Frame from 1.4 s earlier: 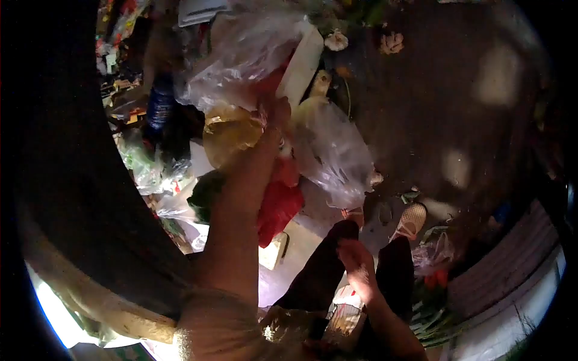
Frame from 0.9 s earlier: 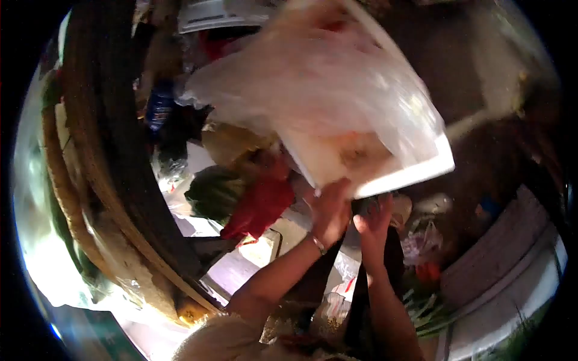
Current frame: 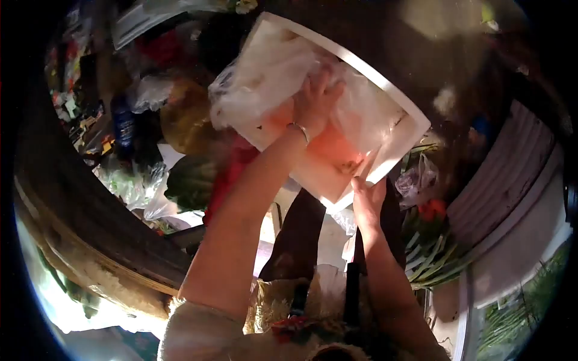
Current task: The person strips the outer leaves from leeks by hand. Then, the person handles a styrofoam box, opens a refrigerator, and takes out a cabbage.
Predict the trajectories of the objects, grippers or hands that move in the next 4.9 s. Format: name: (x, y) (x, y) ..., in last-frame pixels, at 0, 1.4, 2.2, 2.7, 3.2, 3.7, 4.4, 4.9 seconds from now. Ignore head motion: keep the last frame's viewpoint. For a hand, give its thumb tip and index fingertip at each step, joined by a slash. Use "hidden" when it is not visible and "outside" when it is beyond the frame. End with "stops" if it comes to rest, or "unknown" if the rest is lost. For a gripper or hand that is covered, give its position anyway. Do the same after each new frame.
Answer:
white styrofoam box: (323, 113) (331, 98) (446, 121) (490, 208) (536, 249) (498, 308) hidden hidden
round red plastic basket: (321, 140) (331, 92) (356, 163) hidden hidden hidden hidden hidden
clear plastic bag: (275, 81) (218, 158) (218, 158) (218, 158) hidden hidden hidden hidden
left hand: (331, 97)/(339, 86) (348, 110)/(348, 65) unknown
right hand: (354, 178)/(371, 157) (366, 178)/(381, 164) (440, 231)/(435, 221) (450, 317)/(449, 298) (446, 360)/(454, 327) outside/(500, 334) unknown

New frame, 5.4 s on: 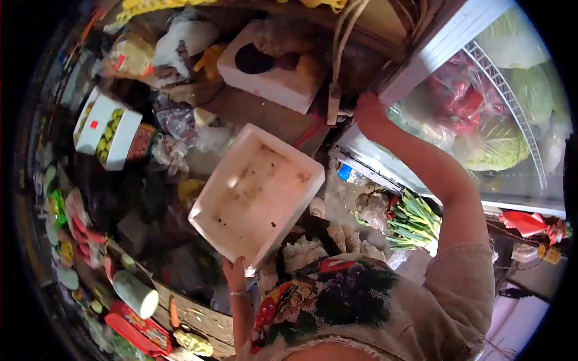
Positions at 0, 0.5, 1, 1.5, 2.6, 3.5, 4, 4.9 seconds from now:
white styrofoam box: (256, 197) (259, 179) (268, 163) (265, 170) (280, 153) (265, 132) (253, 148) (263, 180)
glass refrigerator door: (465, 122) (478, 130) (471, 123) (467, 124) (455, 258) (486, 281) (469, 279) (469, 279)
napa cabbage: (492, 146) (492, 146) (492, 146) (492, 146) (492, 146) (492, 146) (490, 143) (435, 206)
left hand: (241, 257)/(231, 247) (222, 227)/(217, 215) (214, 202)/(208, 191) (204, 214)/(199, 203) (213, 166)/(216, 156) (225, 166)/(219, 157) (306, 171)/(299, 147) (452, 211)/(441, 176)
right hand: (365, 118)/(366, 115) (350, 137)/(348, 132) (368, 105)/(365, 96) (376, 104)/(378, 102) (331, 254)/(334, 248) (400, 253)/(422, 247) (501, 142)/(526, 153) (460, 222)/(452, 205)

